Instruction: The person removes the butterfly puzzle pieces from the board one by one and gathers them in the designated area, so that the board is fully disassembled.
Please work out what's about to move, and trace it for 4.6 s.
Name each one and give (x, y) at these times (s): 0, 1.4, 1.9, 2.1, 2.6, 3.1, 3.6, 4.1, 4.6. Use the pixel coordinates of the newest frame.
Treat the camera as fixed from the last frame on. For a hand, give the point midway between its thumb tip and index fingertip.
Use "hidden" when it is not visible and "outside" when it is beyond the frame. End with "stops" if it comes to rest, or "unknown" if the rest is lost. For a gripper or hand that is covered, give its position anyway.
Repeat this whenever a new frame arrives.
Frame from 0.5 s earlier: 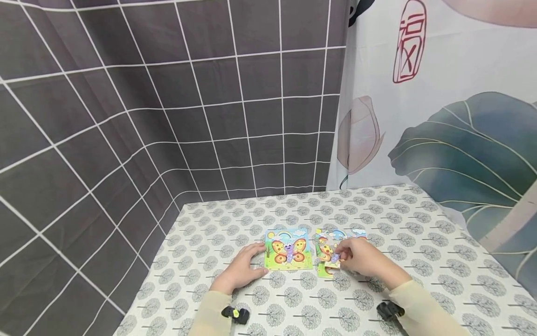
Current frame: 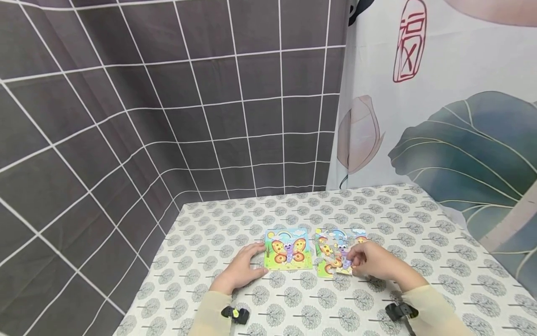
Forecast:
right hand: (355, 270) (357, 273) (344, 265) (335, 264) (313, 262) (306, 261) (305, 262) (307, 262) (308, 258)

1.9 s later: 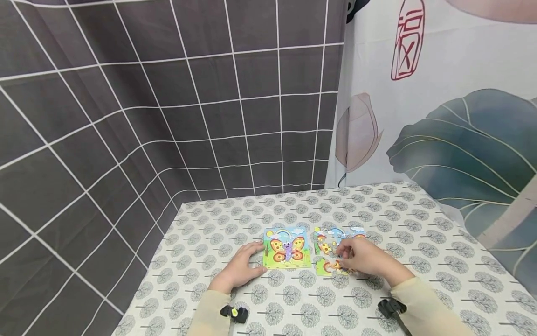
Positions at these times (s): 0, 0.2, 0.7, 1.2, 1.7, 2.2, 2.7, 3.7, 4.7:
puzzle piece with red lower wing: (300, 258) (300, 258) (300, 258) (300, 257) (300, 256) (300, 256) (300, 255) (303, 255) (343, 260)
right hand: (342, 263) (334, 262) (312, 260) (305, 260) (304, 261) (305, 260) (307, 257) (312, 253) (351, 258)

